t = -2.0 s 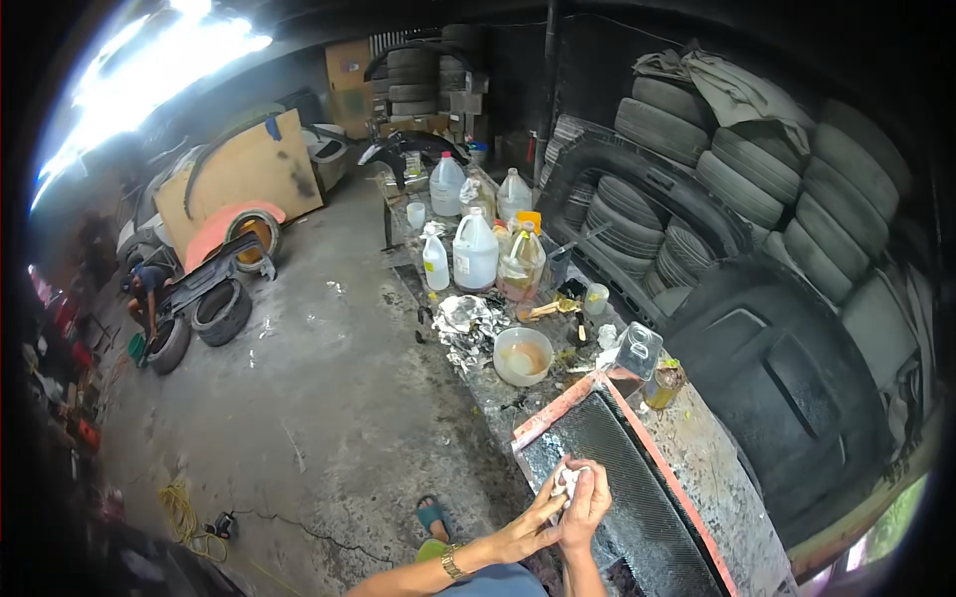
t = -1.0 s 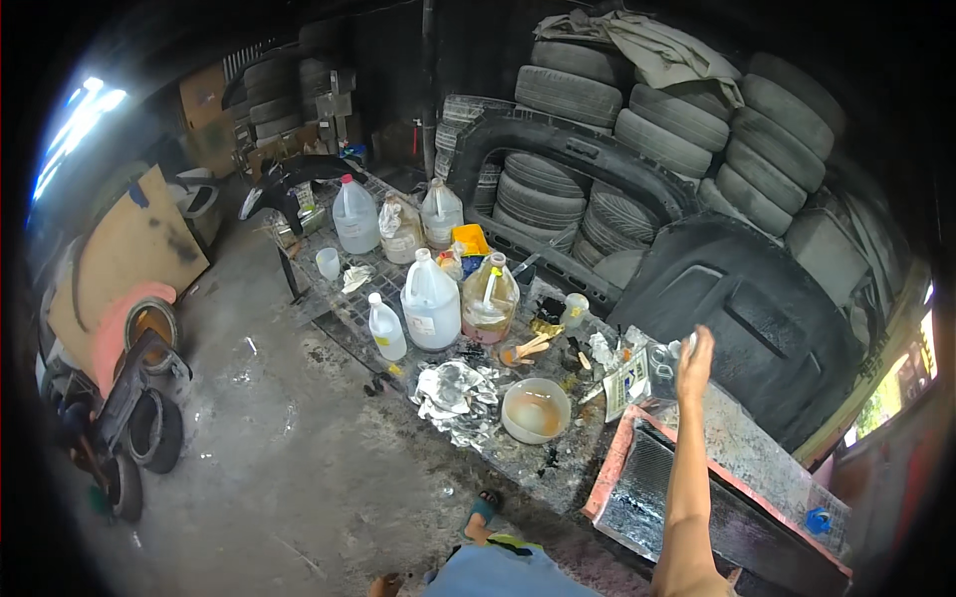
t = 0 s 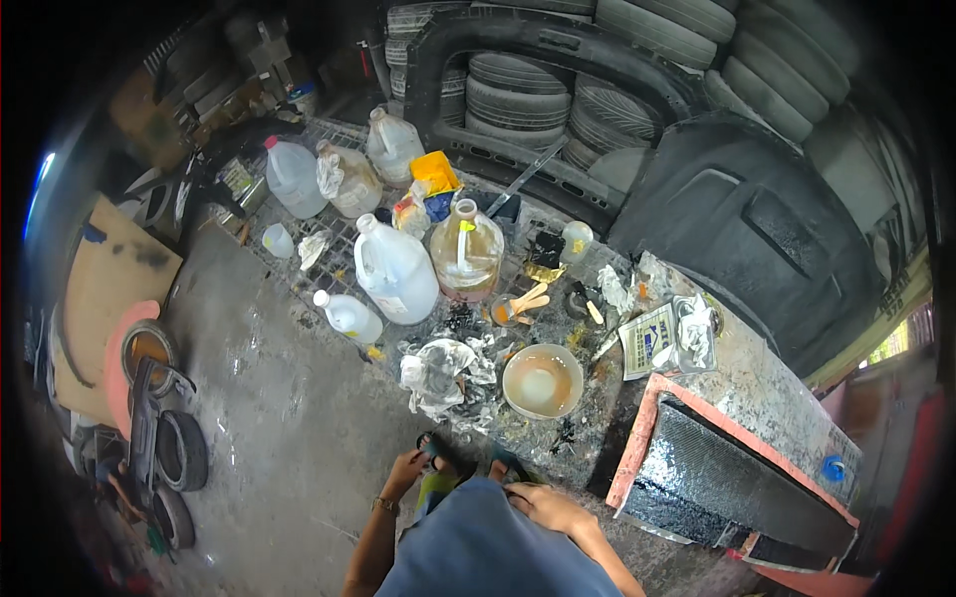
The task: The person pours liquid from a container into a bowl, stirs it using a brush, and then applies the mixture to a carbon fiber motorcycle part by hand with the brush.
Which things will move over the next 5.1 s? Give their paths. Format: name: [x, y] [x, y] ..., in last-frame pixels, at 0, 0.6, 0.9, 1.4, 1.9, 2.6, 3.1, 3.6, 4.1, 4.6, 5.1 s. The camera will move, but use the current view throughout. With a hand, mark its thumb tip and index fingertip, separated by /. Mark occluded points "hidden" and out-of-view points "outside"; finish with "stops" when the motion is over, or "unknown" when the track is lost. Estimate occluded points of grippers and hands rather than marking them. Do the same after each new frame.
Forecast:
round plastic mixing bowl: [542, 382] [542, 382] [542, 382] [539, 381] [540, 376] [536, 387] [398, 460] [327, 476] [298, 454] [255, 408] [213, 329]
wooden brush with orange bristles: [518, 307] [518, 307] [518, 307] [518, 307] [518, 307] [511, 306] [510, 312] [486, 333] [484, 393] [518, 345] [324, 319]
left hand: [426, 457]/[427, 463] [404, 525]/[407, 531] [410, 508]/[413, 512] [523, 415]/[523, 417] [528, 393]/[523, 403] [524, 413]/[519, 408] [388, 510]/[393, 496] [337, 522]/[344, 507] [301, 490]/[310, 478] [258, 440]/[265, 426] [218, 363]/[216, 350]
right hand: [513, 503]/[510, 485] [479, 470]/[474, 450] [461, 485]/[454, 464] [504, 521]/[497, 497] [527, 515]/[523, 491] [544, 299]/[542, 292] [524, 297]/[527, 295] [491, 334]/[490, 331] [460, 395]/[464, 398] [511, 354]/[511, 357] [271, 302]/[272, 301]

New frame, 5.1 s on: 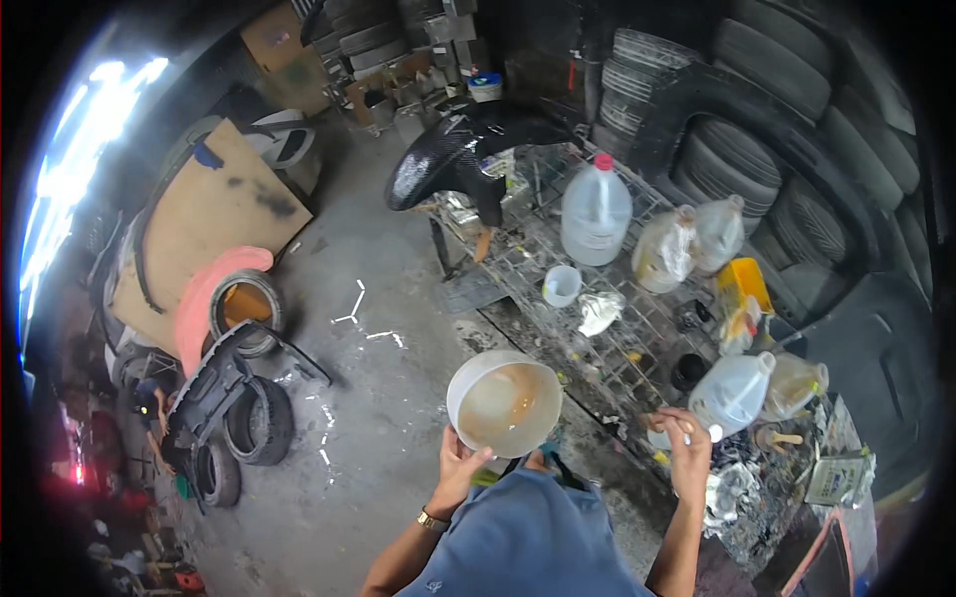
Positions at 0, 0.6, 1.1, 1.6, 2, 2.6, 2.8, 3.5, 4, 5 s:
round plastic mixing bowl: [503, 403] [477, 322] [469, 317] [485, 306] [489, 296] hidden hidden hidden [528, 285] [538, 301]
wooden brush with orange bristles: [665, 424] [598, 414] [587, 439] [592, 444] [595, 417] hidden hidden hidden hidden hidden
uncapped labeled jug of pinkish resin: [717, 233] [717, 233] [717, 233] [717, 233] [717, 233] [709, 229] [705, 228] [741, 165] [771, 199] [652, 309]
left hand: [492, 446]/[470, 414] [452, 360]/[441, 335] [435, 333]/[446, 339] [448, 319]/[459, 321] [456, 322]/[465, 323] unknown
right hand: [669, 419]/[662, 413] [597, 409]/[594, 406] [584, 431]/[585, 423] [583, 438]/[587, 431] [589, 409]/[595, 406] [733, 242]/[736, 239] [720, 230]/[724, 234] [758, 123]/[761, 136] [810, 133]/[808, 151] [713, 265]/[714, 278]

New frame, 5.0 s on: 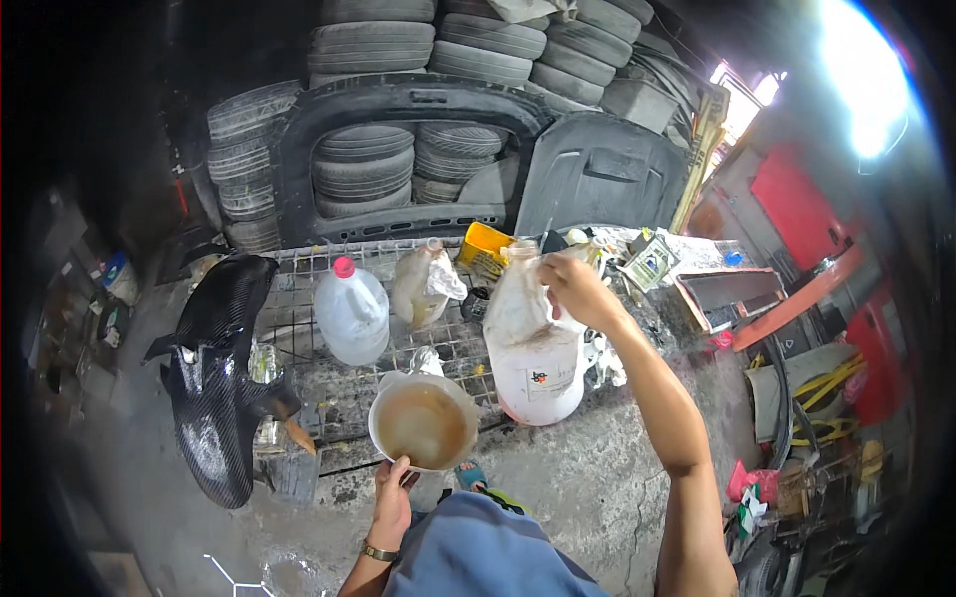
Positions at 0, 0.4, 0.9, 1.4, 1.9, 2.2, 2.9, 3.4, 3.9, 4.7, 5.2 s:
round plastic mixing bowl: [423, 422] [417, 441] [439, 432] [469, 431] [472, 433] [467, 433] [459, 439] [473, 435] [443, 393] [441, 441] [460, 442]
uncapped labeled jug of pinkish resin: [533, 340] [541, 305] [558, 410] [579, 466] [591, 460] [592, 455] [591, 466] [601, 458] [535, 421] [489, 340] [489, 340]
left hand: [401, 462]/[403, 455] [399, 477]/[400, 468] [423, 465]/[422, 454] [455, 461]/[450, 449] [465, 465]/[452, 452] [463, 465]/[444, 452] [459, 469]/[440, 455] [473, 463]/[453, 451] [443, 435]/[424, 423] [437, 479]/[427, 471] [460, 476]/[441, 468]
right hand: [544, 276]/[544, 281] [578, 262]/[579, 277] [543, 363]/[547, 359] [532, 429]/[541, 427] [531, 433]/[532, 431] [524, 437]/[530, 435] [515, 450]/[526, 442] [527, 441]/[535, 436] [536, 389]/[541, 385] [572, 374]/[571, 364] [574, 359]/[580, 364]

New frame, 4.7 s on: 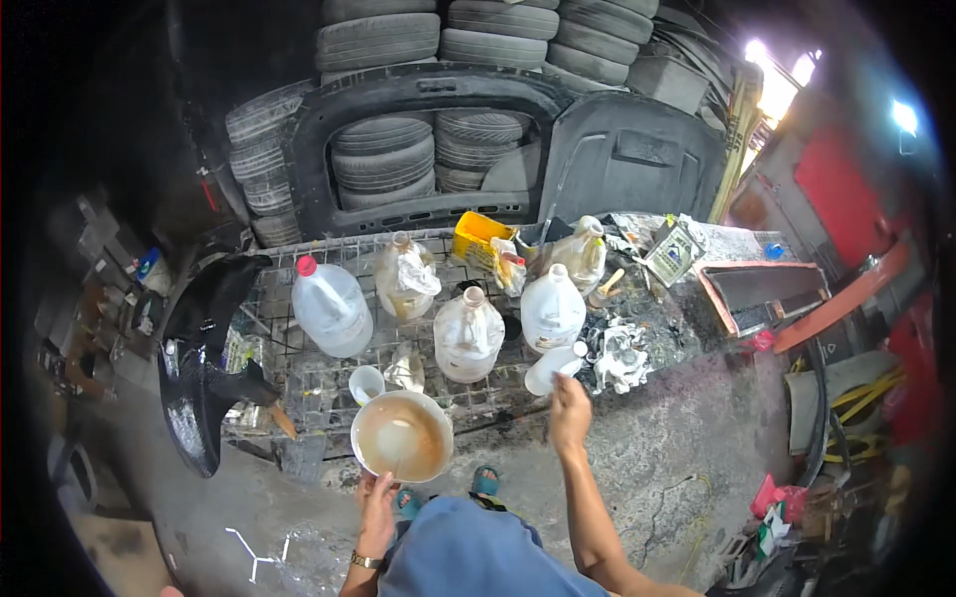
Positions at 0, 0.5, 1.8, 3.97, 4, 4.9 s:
round plastic mixing bowl: [402, 437] [426, 441] [454, 439] [407, 465] [407, 465] [323, 502]
small plastic bottle with yellow label: [553, 370] [552, 375] [554, 486] [545, 363] stops
left hand: [390, 475]/[385, 465] [418, 476]/[405, 464] [460, 475]/[426, 457] [411, 505]/[411, 490] [415, 512]/[410, 491] [337, 536]/[334, 528]
right hand: [554, 382]/[555, 370] [567, 364]/[573, 369] [505, 452]/[519, 460] [577, 369]/[578, 359] [572, 385]/[573, 375] [348, 493]/[339, 485]

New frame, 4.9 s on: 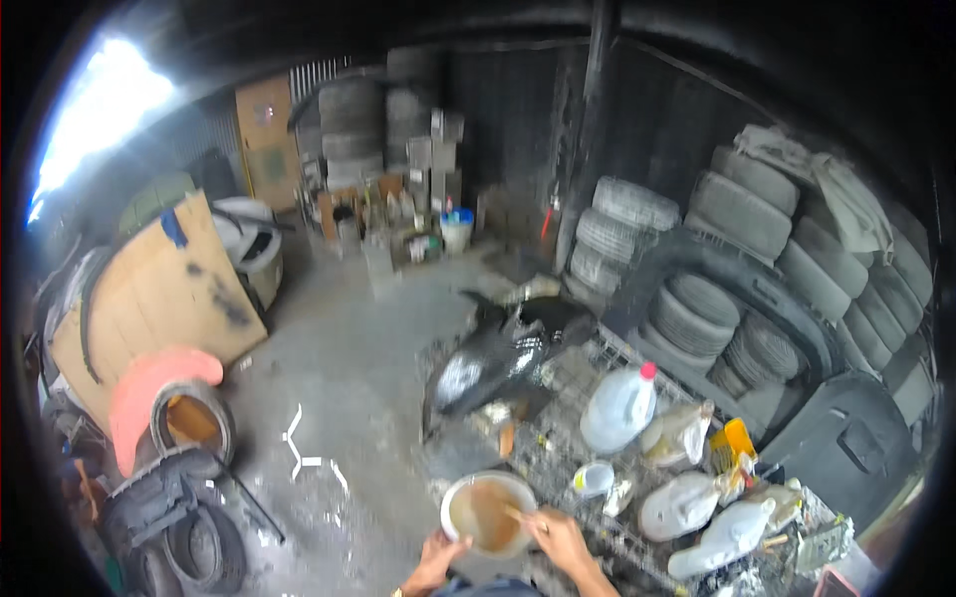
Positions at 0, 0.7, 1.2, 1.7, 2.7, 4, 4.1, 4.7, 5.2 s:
round plastic mixing bowl: [488, 513] [482, 498] [476, 496] [472, 493] [471, 471] [465, 461] [464, 461] [457, 459] [461, 466]
wooden brush with orange bristles: [512, 513] [503, 518] [484, 506] [505, 485] [481, 476] [517, 394] [538, 373] [463, 428] [553, 372]
left hand: [471, 541]/[465, 532] [471, 524]/[453, 511] [462, 519]/[451, 507] [450, 511]/[447, 508] [457, 496]/[449, 498] [444, 481]/[438, 486] stops
right hand: [533, 528]/[531, 518] [513, 514]/[514, 513] [503, 509]/[504, 508] [506, 490]/[509, 487] [497, 472]/[494, 470] [545, 396]/[538, 395] [562, 376]/[556, 375] [474, 451]/[476, 438] [560, 405]/[561, 387]

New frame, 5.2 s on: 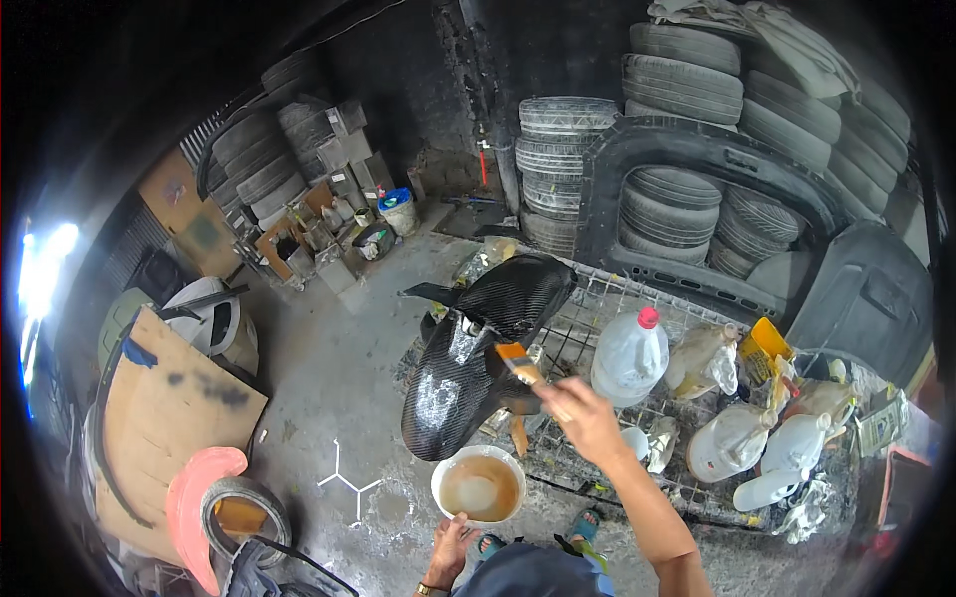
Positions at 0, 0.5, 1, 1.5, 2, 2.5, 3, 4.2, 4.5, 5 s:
round plastic mixing bowl: [478, 487] [499, 480] [479, 481] [469, 487] [478, 486] [490, 486] [495, 476] [499, 488] [509, 476] [501, 481]
wooden brush with orange bristles: [527, 372] [524, 484] [540, 409] [461, 478] [536, 429] [540, 449] [556, 417] [537, 406] [539, 473] [553, 405]
left hand: [462, 515]/[462, 519] [482, 511]/[478, 516] [461, 511]/[459, 516] [450, 519]/[450, 518] [459, 515]/[454, 523] [469, 515]/[464, 522] [472, 506]/[460, 517] [480, 518]/[477, 522] [488, 510]/[485, 510] [483, 509]/[480, 507]
right hand: [551, 407]/[543, 388] [534, 495]/[525, 484] [553, 433]/[548, 420] [478, 510]/[471, 495] [547, 450]/[544, 439] [546, 469]/[538, 451] [567, 426]/[562, 424] [557, 447]/[542, 428] [545, 488]/[536, 474] [588, 415]/[574, 413]

